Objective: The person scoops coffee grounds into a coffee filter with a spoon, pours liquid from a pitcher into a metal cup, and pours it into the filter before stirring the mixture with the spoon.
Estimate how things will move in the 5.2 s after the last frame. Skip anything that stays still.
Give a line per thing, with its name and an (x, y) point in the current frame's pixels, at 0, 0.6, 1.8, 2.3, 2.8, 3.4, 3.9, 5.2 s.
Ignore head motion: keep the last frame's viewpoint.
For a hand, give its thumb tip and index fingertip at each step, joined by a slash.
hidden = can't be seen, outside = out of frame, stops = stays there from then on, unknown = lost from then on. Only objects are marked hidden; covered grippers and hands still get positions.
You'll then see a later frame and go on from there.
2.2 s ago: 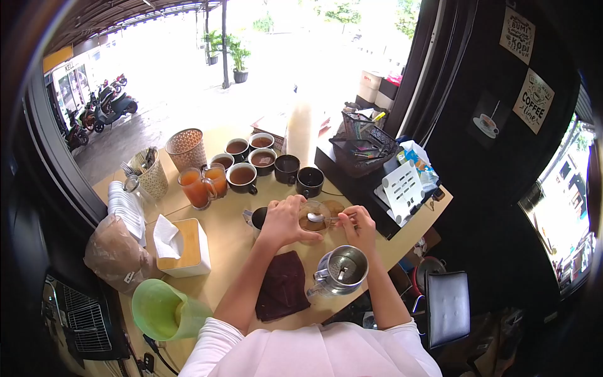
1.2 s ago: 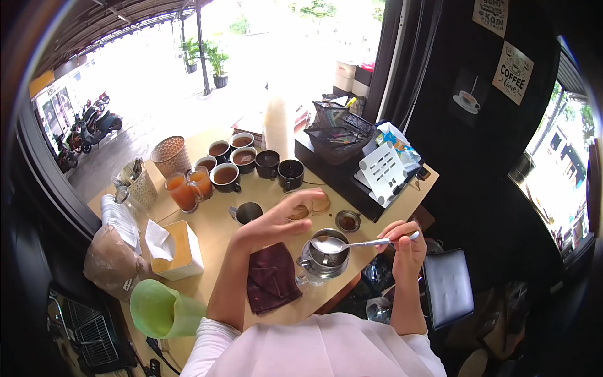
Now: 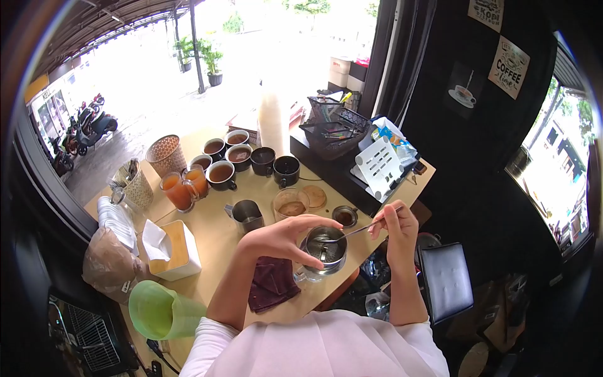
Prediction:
metal spoon: (358, 230) (365, 227) (305, 205) (305, 203) (305, 204) (306, 203) (329, 198) (359, 237)
left hand: (320, 268)/(341, 227) (318, 271)/(341, 225) (289, 214)/(276, 188) (289, 214)/(275, 189) (289, 214)/(276, 189) (289, 214)/(275, 189) (291, 201)/(281, 174) (318, 267)/(342, 223)
right hand: (387, 207)/(379, 215) (406, 200)/(395, 213) (315, 195)/(316, 198) (316, 195)/(319, 197) (318, 195)/(320, 198) (315, 195)/(319, 199) (352, 200)/(349, 198) (385, 213)/(377, 222)

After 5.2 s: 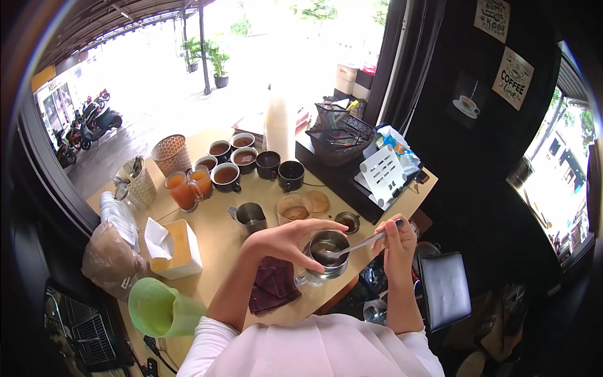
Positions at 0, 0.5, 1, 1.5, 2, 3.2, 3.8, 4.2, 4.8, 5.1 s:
metal spoon: (362, 243) (371, 233) (328, 200) (310, 211) (310, 213) (369, 248) (344, 222) (343, 223) (347, 228) (360, 228)
left hand: (321, 271)/(346, 229) (317, 271)/(343, 219) (294, 220)/(278, 192) (293, 228)/(273, 198) unknown
right hand: (388, 220)/(379, 229) (417, 211)/(404, 216) (359, 191)/(349, 194) (325, 195)/(322, 201) (320, 197)/(320, 201) (410, 235)/(392, 237) (363, 183)/(355, 200) (362, 182)/(355, 200) (371, 187)/(363, 203) (406, 192)/(392, 206)

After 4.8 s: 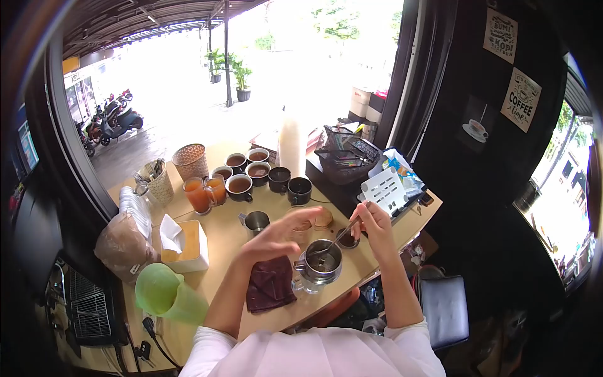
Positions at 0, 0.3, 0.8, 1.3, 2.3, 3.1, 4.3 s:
metal spoon: (339, 238) (351, 239) (352, 253) (352, 255) (349, 260) (353, 262) (336, 257)
small steel pitcher cup: (256, 223) (256, 223) (259, 228) (257, 230) (305, 222) (314, 225) (311, 221)
left hand: (303, 250)/(316, 207) (237, 218)/(240, 205) (244, 220)/(247, 214) (242, 217)/(248, 215) (289, 188)/(297, 184) (303, 196)/(313, 189) (298, 195)/(309, 188)
right hand: (363, 203)/(355, 217) (396, 209)/(382, 221) (394, 231)/(380, 240) (394, 235)/(380, 244) (382, 254)/(371, 255) (383, 257)/(374, 258) (347, 277)/(345, 268)

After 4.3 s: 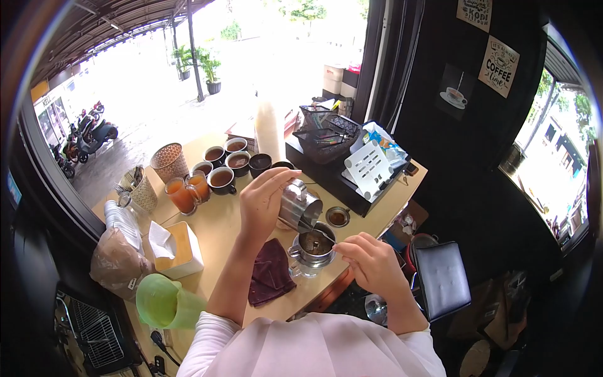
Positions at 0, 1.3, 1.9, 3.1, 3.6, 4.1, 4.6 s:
small steel pitcher cup: (300, 205) (304, 209) (303, 211) (304, 215) (305, 216) (307, 216) (305, 211)
left hand: (283, 181)/(293, 171) (289, 186)/(300, 176) (290, 189)/(301, 178) (294, 194)/(304, 181) (295, 194)/(306, 184) (299, 194)/(310, 184) (290, 189)/(297, 179)
right hand: (345, 257)/(341, 249) (355, 246)/(349, 241) stops

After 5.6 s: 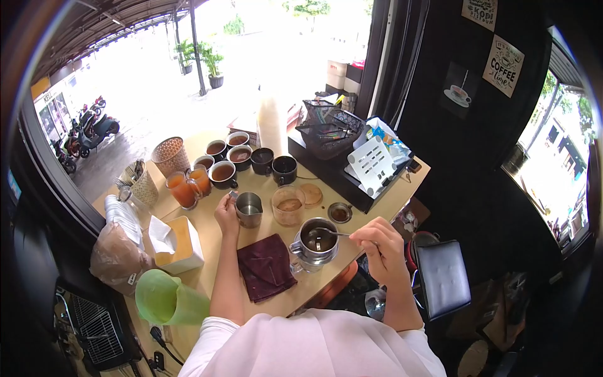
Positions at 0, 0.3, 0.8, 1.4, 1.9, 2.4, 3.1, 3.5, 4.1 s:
left hand: (232, 197)/(235, 193) (232, 199)/(236, 195) (221, 200)/(217, 187) (319, 261)/(334, 205) (319, 259)/(333, 208) stops
right hand: (360, 239)/(355, 237) (360, 236)/(355, 234) (361, 236)/(356, 234) (357, 238)/(352, 236) (361, 241)/(357, 238) (353, 245)/(349, 241) (362, 230)/(358, 230) (363, 220)/(351, 227) (368, 233)/(356, 233)

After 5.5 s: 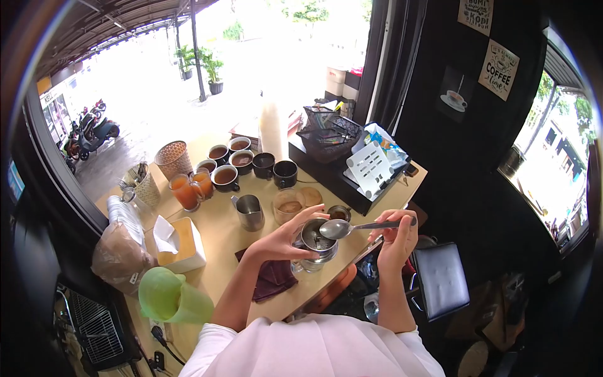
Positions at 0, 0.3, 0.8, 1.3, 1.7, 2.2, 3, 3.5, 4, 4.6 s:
metal spoon: (366, 226) (356, 227) (351, 230) (346, 236) stops
small steel pitcher cup: (249, 212) (249, 212) (249, 212) (249, 212) (249, 212) (249, 212) (249, 212) (249, 212) (238, 215) (220, 278)
left hand: (318, 260)/(324, 205) (316, 262)/(319, 210) (316, 265)/(322, 218) (314, 267)/(316, 215) (310, 269)/(305, 214) (302, 271)/(289, 221) (242, 306)/(243, 304) (129, 312)/(122, 303) (142, 297)/(152, 304) (147, 294)/(153, 311)
right hand: (409, 216)/(392, 218) (393, 221)/(378, 221) (387, 228)/(373, 225) (371, 238)/(365, 231) (367, 236)/(367, 228) (367, 242)/(370, 229) (249, 279)/(246, 258) (241, 232)/(264, 207) (226, 228)/(246, 211) (209, 292)/(231, 268)

